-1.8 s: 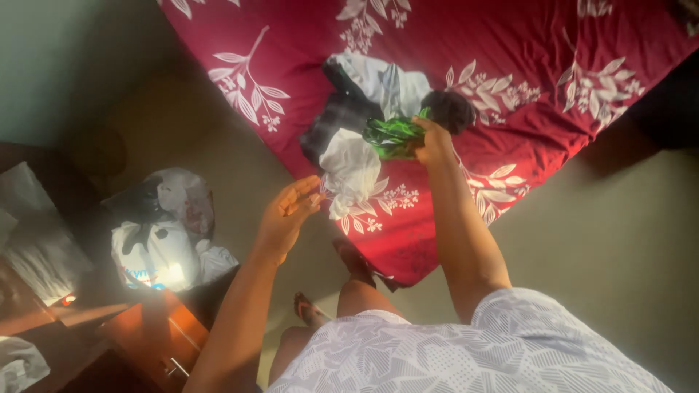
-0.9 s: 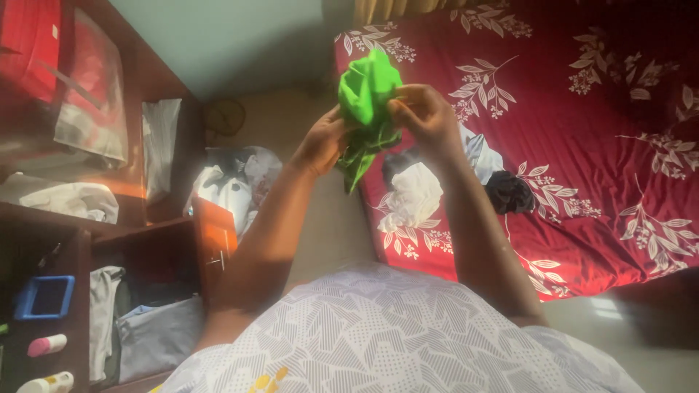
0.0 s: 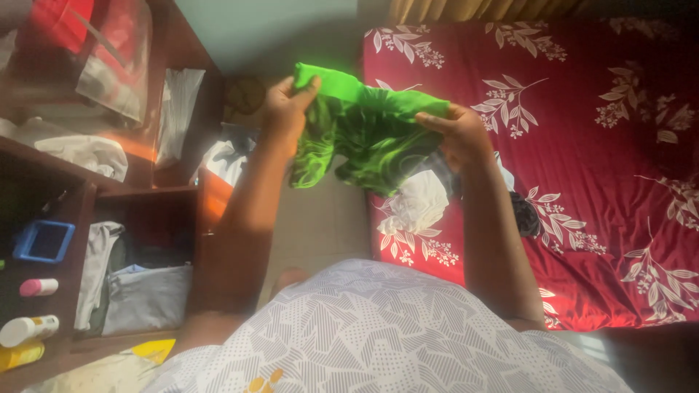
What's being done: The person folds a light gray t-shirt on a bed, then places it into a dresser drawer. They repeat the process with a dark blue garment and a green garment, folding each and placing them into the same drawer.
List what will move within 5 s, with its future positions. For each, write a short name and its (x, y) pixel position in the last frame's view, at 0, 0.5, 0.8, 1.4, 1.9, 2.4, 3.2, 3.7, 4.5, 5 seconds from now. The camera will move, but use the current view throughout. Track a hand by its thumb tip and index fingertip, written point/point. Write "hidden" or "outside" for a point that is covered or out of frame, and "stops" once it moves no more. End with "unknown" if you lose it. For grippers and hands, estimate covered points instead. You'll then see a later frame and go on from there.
green patterned shorts: (366, 129) (356, 121) (362, 126) (363, 131) (354, 114) (342, 116) (324, 108) (325, 110) (357, 135) (373, 135)
left hand: (316, 79)/(321, 81) (319, 97)/(308, 91) (353, 101)/(341, 101) (356, 105)/(352, 91) (339, 81)/(335, 65) (315, 63)/(313, 47) (291, 56)/(289, 41) (287, 54)/(286, 41) (315, 91)/(304, 65) (347, 113)/(364, 105)
right hand: (423, 115)/(420, 106) (398, 96)/(402, 89) (367, 109)/(372, 103) (408, 110)/(409, 89) (388, 132)/(397, 103) (388, 127)/(385, 109) (372, 133)/(368, 107) (379, 133)/(385, 120) (396, 114)/(410, 93) (399, 101)/(411, 81)

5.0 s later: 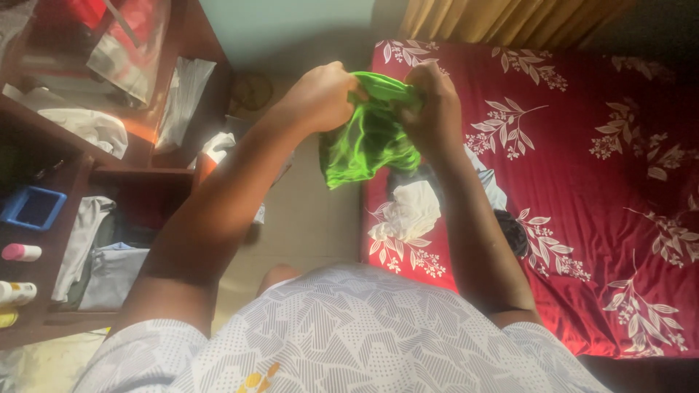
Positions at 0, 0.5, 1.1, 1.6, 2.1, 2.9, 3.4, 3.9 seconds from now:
green patterned shorts: (369, 131) (360, 142) (378, 132) (373, 103) (351, 135) (352, 126) (338, 136) (285, 163)
left hand: (347, 107)/(364, 102) (379, 117)/(367, 82) (366, 76)/(368, 59) (322, 105)/(372, 134) (330, 117)/(363, 119) (324, 108)/(348, 108) (301, 107)/(332, 108) (277, 150)/(283, 139)
right hand: (397, 100)/(410, 82) (381, 126)/(387, 95) (378, 112)/(372, 109) (371, 130)/(363, 119) (352, 174)/(347, 170) (362, 129)/(363, 119) (395, 90)/(359, 102) (315, 108)/(296, 125)

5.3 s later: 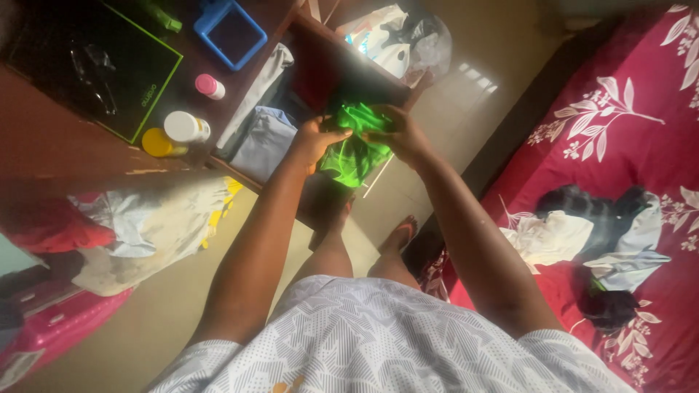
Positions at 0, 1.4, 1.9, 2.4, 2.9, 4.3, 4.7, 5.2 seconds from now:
green patterned shorts: (353, 145) (345, 118) (369, 104) (355, 112) stops
white shorts with black waistband: (625, 265) (625, 265) (625, 265) (625, 265) (625, 265) (652, 262) outside outside
left hand: (349, 132)/(345, 119) (335, 113)/(338, 103) (362, 95)/(360, 83) (523, 143)/(529, 131) (652, 268)/(656, 260) outside/(674, 246) outside outside
right hand: (368, 137)/(373, 108) (350, 131)/(352, 97) (383, 107)/(382, 91) (526, 153)/(540, 135) (629, 263)/(638, 255) (674, 281)/(664, 273) outside outside

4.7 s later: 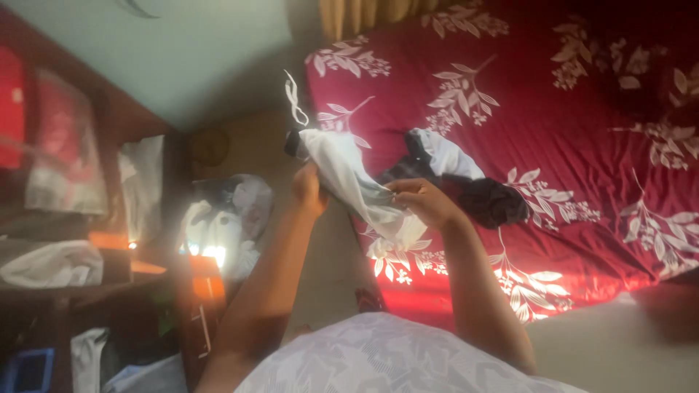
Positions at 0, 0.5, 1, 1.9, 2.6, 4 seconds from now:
white shorts with black waistband: (347, 177) (312, 182) (281, 235) (301, 231) (308, 249) (309, 235)
left hand: (316, 155)/(327, 149) (316, 185)/(312, 162) (270, 209)/(245, 174) (284, 221)/(265, 204) (291, 221)/(274, 201) (285, 234)/(291, 203)
right hand: (397, 202)/(384, 191) (316, 192)/(320, 166) (304, 218)/(291, 197) (345, 182)/(320, 163) (353, 208)/(320, 200) (356, 175)/(347, 153)

